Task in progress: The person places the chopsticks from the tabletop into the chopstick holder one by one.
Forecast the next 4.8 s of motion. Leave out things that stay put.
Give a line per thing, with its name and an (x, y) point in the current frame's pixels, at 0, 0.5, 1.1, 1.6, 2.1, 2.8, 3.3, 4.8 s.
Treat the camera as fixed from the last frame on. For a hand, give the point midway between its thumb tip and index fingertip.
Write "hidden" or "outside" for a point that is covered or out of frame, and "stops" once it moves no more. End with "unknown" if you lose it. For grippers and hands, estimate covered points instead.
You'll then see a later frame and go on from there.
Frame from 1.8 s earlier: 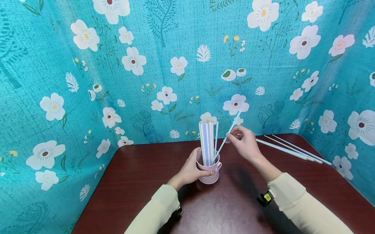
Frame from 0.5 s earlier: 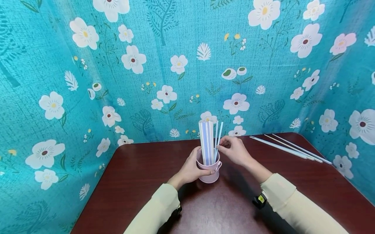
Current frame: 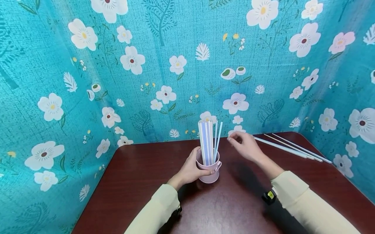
pale green straw-like chopstick: (279, 147) (279, 147) (278, 147) (278, 147) (273, 149) (258, 153) (250, 158) (248, 164)
right hand: (232, 139) (259, 141) (285, 147) (287, 150) (282, 152) (267, 154) (258, 156) (252, 156)

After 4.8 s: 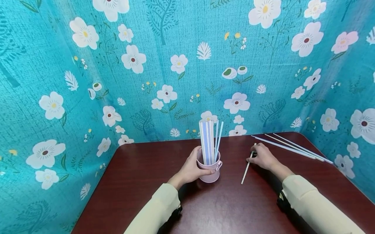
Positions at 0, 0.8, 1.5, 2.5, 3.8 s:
pale green straw-like chopstick: (248, 164) (247, 167) (250, 170) (239, 140) (227, 132)
right hand: (252, 156) (248, 163) (248, 165) (243, 139) (230, 129)

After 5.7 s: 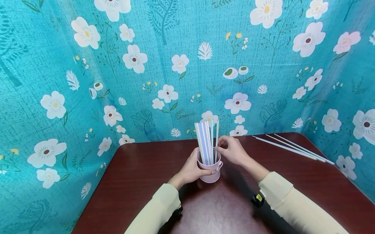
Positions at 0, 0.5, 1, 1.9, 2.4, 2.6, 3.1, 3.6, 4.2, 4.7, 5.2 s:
right hand: (220, 147) (219, 149) (222, 146) (251, 140) (271, 142) (279, 145) (290, 148) (293, 151) (292, 151) stops

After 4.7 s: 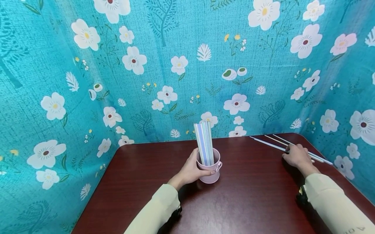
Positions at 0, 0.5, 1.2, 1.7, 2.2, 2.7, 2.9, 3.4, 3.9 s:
pale green straw-like chopstick: (283, 150) (284, 150) (277, 154) (271, 157) (261, 159) (258, 162) (256, 163) (254, 165) (253, 167)
right hand: (290, 153) (289, 153) (282, 155) (276, 157) (266, 157) (261, 159) (259, 159) (257, 159) (254, 160)

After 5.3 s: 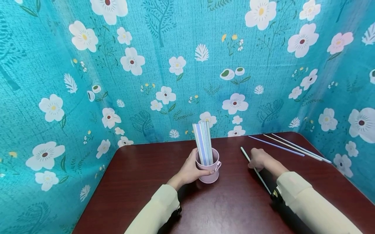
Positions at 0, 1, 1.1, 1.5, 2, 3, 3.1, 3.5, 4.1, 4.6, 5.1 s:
pale green straw-like chopstick: (256, 171) (244, 151) (243, 148) (237, 135) (235, 124) (221, 134) (220, 134) (214, 138) (212, 141) stops
right hand: (255, 165) (246, 145) (245, 143) (241, 130) (239, 120) (224, 132) (222, 134) (217, 141) (215, 144) (215, 145) (222, 141)

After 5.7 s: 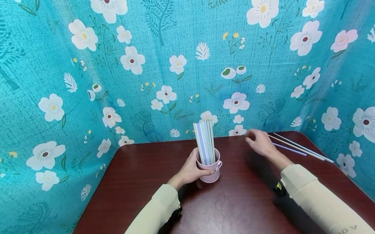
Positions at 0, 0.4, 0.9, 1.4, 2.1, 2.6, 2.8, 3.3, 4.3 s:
purple straw-like chopstick: (278, 145) (278, 145) (278, 145) (277, 146) (268, 149) (259, 152) (257, 154) (253, 159) (260, 165)
right hand: (249, 137) (263, 140) (283, 146) (283, 152) (275, 153) (268, 152) (265, 153) (259, 157) (261, 157)

